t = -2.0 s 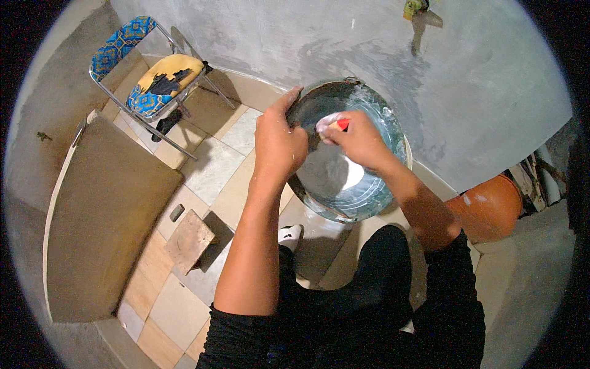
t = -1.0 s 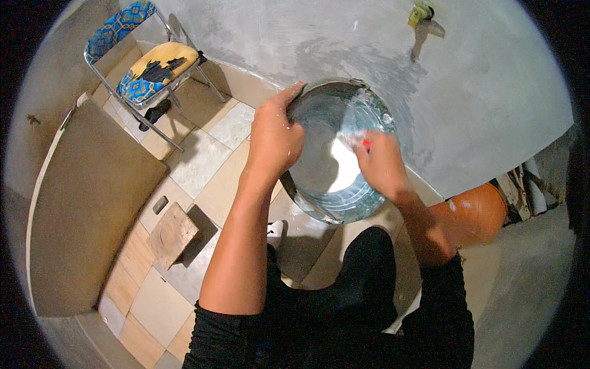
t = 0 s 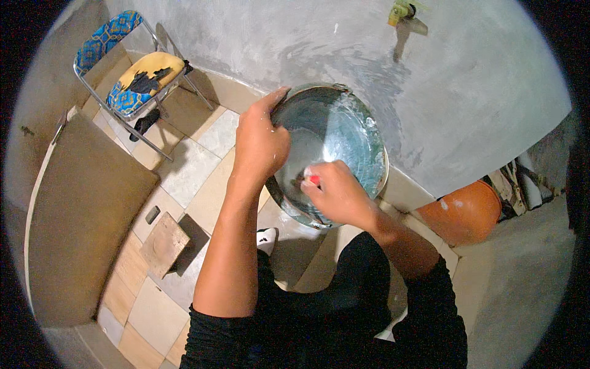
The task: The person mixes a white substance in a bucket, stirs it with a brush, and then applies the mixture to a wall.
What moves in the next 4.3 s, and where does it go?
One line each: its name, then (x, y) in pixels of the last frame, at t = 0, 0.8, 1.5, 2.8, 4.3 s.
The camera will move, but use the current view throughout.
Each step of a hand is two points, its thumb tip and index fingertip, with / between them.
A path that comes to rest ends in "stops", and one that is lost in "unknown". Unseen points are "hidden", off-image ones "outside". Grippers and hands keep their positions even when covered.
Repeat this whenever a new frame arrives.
paint-stained blue-green bucket: (325, 155) (323, 156) (321, 157) (304, 157) hidden
wooden paintbrush with red tip: (308, 179) (302, 156) (305, 160) (326, 167) hidden
left hand: (270, 129)/(280, 93) (270, 131)/(276, 97) (273, 128)/(279, 96) (255, 147)/(253, 121) unknown
right hand: (309, 182)/(310, 181) (303, 160)/(301, 160) (304, 167)/(305, 163) (334, 169)/(331, 161) unknown

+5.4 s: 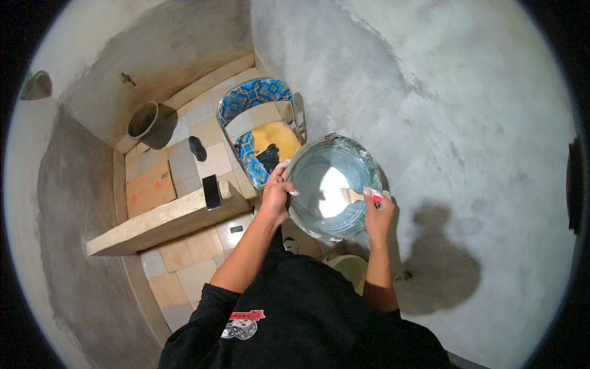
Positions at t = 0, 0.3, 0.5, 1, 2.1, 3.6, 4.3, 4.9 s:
paint-stained blue-green bucket: (333, 187) (332, 182) (322, 178) (324, 173) (311, 170) (309, 184) (324, 192) (309, 188)
wooden paintbrush with red tip: (360, 196) (361, 193) (354, 188) (356, 185) (347, 185) (337, 199) (336, 214) (319, 211)
metal chair with torn blue patterned upholstery: (265, 138) (265, 138) (265, 138) (265, 138) (265, 138) (265, 138) (279, 172) (286, 172)
left hand: (296, 189)/(298, 161) (290, 183)/(292, 153) (281, 182)/(283, 151) (281, 175)/(284, 146) (269, 169)/(274, 141) (256, 160)/(253, 145) (232, 155)/(242, 147) (247, 143)/(261, 139)
right hand: (367, 194)/(368, 191) (366, 193)/(367, 190) (362, 187)/(362, 183) (363, 185)/(363, 182) (353, 189)/(355, 179) (333, 213)/(335, 208) (323, 217)/(332, 221) (303, 217)/(314, 219)

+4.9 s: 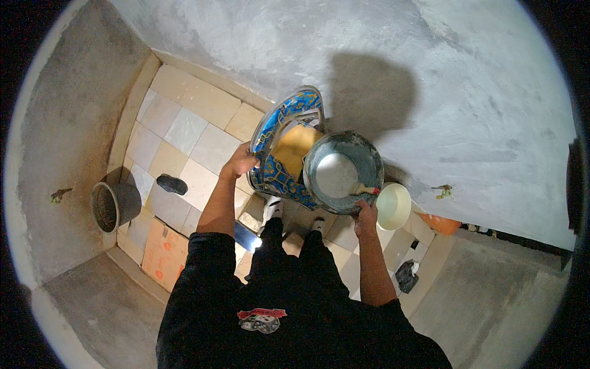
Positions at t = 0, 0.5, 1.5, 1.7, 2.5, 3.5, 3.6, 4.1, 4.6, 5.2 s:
paint-stained blue-green bucket: (343, 173) (341, 168) (352, 173) (350, 171) (347, 182) (355, 189) (354, 184) (355, 178) stops
wooden paintbrush with red tip: (365, 189) (363, 185) (369, 188) (372, 180) (374, 185) (383, 186) (381, 183) (383, 183) (384, 180) (386, 177)
metal chair with torn blue patterned upholstery: (287, 157) (286, 151) (291, 167) (292, 180) (281, 204) (289, 216) (284, 213) (283, 213) (266, 205) (262, 212)
left hand: (256, 165)/(264, 151) (261, 161)/(260, 151) (265, 184)/(259, 176) (268, 206)/(259, 197) (260, 243)/(249, 238) (268, 254)/(261, 257) (267, 252)/(260, 255) (271, 259)/(264, 263) (265, 256)/(257, 260) (272, 273)/(261, 280)
right hand: (358, 202)/(363, 196) (356, 200)/(362, 193) (365, 200)/(368, 193) (371, 196)/(371, 189) (374, 199)/(371, 192) (386, 198)/(382, 192) (384, 197)/(381, 190) stops

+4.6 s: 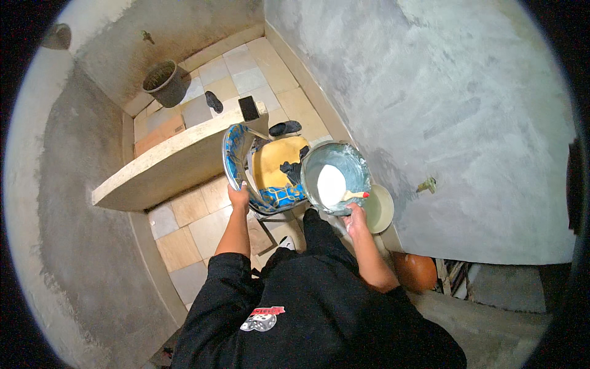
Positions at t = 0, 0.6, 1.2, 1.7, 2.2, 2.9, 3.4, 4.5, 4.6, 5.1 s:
paint-stained blue-green bucket: (336, 179) (334, 175) (329, 170) (331, 177) (344, 213) (353, 217) (357, 208) (373, 176) (376, 175) (387, 173)
wooden paintbrush with red tip: (354, 195) (355, 190) (350, 184) (356, 181) (384, 232) (351, 235) (383, 182) (434, 207) (429, 208) (436, 187)
metal chair with torn blue patterned upholstery: (272, 171) (267, 175) (264, 192) (232, 200) stops
left hand: (245, 182)/(238, 182) (240, 194)/(229, 195) (237, 217)/(228, 216) (298, 193)/(284, 185) (305, 238)/(299, 216) (308, 236)/(307, 209) (309, 223)/(311, 193) (313, 171)/(326, 132) (315, 169)/(328, 129) (325, 167)/(336, 128)
right hand: (347, 204)/(348, 200) (347, 201)/(347, 196) (344, 195)/(345, 189) (353, 195)/(351, 188) (384, 241)/(395, 234) (349, 246)/(357, 229) (381, 188)/(380, 182) (435, 226)/(441, 209) (430, 224)/(436, 209) (442, 203)/(446, 191)

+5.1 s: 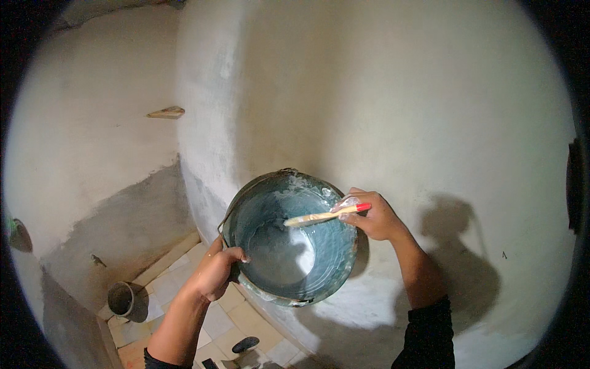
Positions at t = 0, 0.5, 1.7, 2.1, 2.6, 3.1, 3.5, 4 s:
paint-stained blue-green bucket: (289, 237) (285, 232) (271, 218) (263, 211) (239, 227) (219, 224) (215, 226) (206, 217)
wooden paintbrush with red tip: (327, 216) (336, 217) (310, 184) (343, 86) (328, 131) (336, 162) (344, 105) (293, 137)
left hand: (247, 257)/(244, 239) (245, 245)/(245, 229) (230, 233)/(231, 216) (227, 227)/(230, 209) (205, 248)/(204, 231) (187, 248)/(191, 235) (182, 245)/(183, 233) (172, 236)/(176, 227)
right hand: (342, 218)/(336, 210) (352, 224)/(345, 213) (321, 191)/(322, 184) (338, 90)/(341, 87) (331, 135)/(333, 133) (329, 175)/(332, 169) (343, 116)/(344, 113) (303, 119)/(302, 126)

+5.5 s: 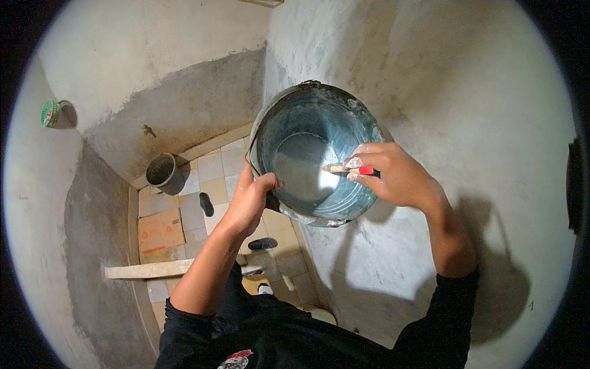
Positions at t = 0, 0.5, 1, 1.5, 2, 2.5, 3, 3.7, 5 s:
paint-stained blue-green bucket: (316, 153) (315, 153) (324, 158) (329, 160) (325, 161) stops
wooden paintbrush with red tip: (347, 170) (339, 165) (322, 172) (332, 174) (336, 182) (337, 180) (337, 166) (342, 167) (345, 170)
left hand: (277, 180)/(272, 154) (277, 177)/(272, 157) (285, 188)/(278, 166) (292, 191)/(278, 169) (291, 194)/(277, 171) (287, 196)/(275, 170) (285, 196)/(270, 167) (285, 197)/(270, 170) (287, 200)/(271, 174)
right hand: (357, 178)/(352, 168) (348, 176)/(343, 163) (335, 182)/(327, 171) (344, 183)/(335, 171) (349, 191)/(341, 179) (349, 189)/(341, 177) (347, 174)/(343, 163) (350, 176)/(346, 165) (358, 177)/(353, 166)

